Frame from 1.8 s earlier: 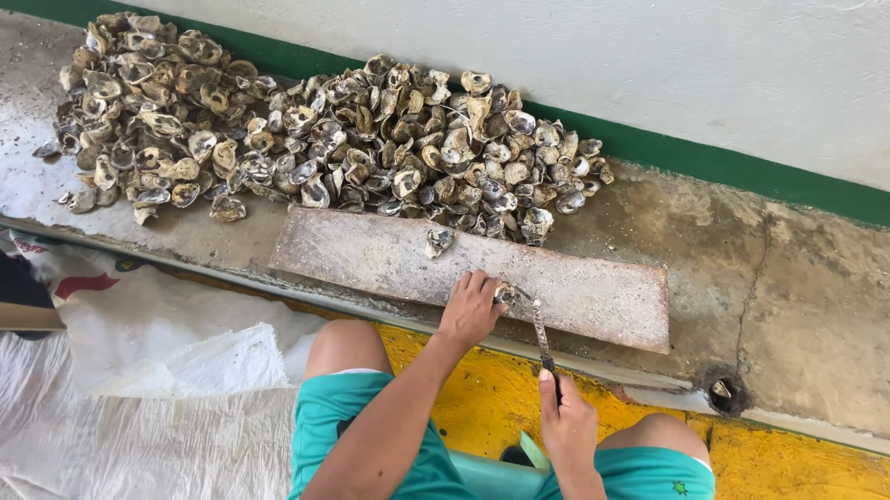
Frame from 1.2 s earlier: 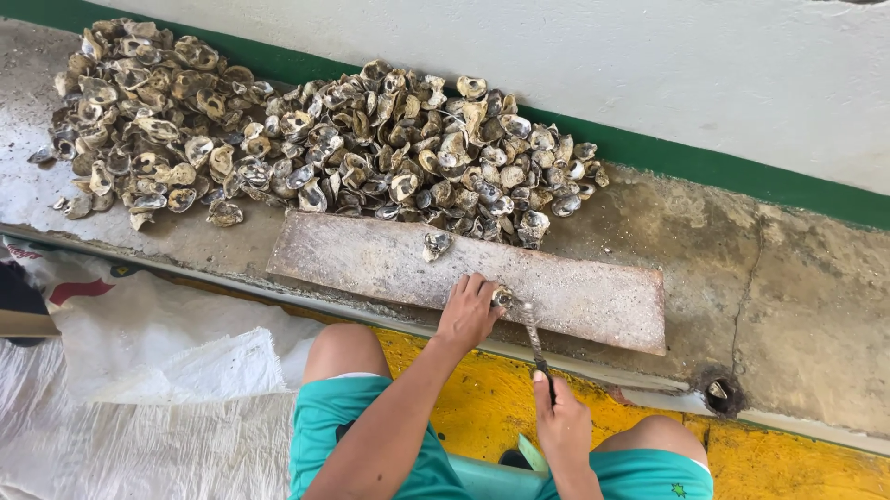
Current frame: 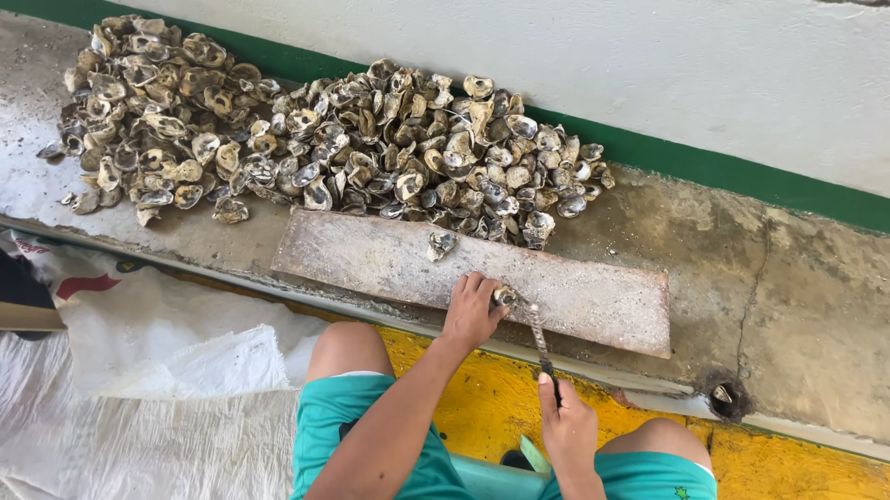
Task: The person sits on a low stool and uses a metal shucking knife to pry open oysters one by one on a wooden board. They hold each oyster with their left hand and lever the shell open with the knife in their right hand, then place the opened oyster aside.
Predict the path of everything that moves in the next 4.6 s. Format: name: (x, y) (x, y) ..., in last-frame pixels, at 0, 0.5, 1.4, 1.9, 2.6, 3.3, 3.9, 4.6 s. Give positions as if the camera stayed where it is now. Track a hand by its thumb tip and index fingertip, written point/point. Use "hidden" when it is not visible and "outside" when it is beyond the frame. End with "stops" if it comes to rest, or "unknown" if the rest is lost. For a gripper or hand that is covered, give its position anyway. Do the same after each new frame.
metal shucking tool with black handle: (542, 353) (543, 354) (544, 354) (543, 353) (546, 356) (548, 356) (577, 362) (542, 353)
right hand: (540, 378)/(546, 395) (542, 380)/(547, 394) (542, 378)/(548, 395) (545, 378)/(551, 398) (545, 380)/(550, 396) (544, 380)/(550, 398) (578, 372)/(558, 389) (541, 379)/(542, 385)

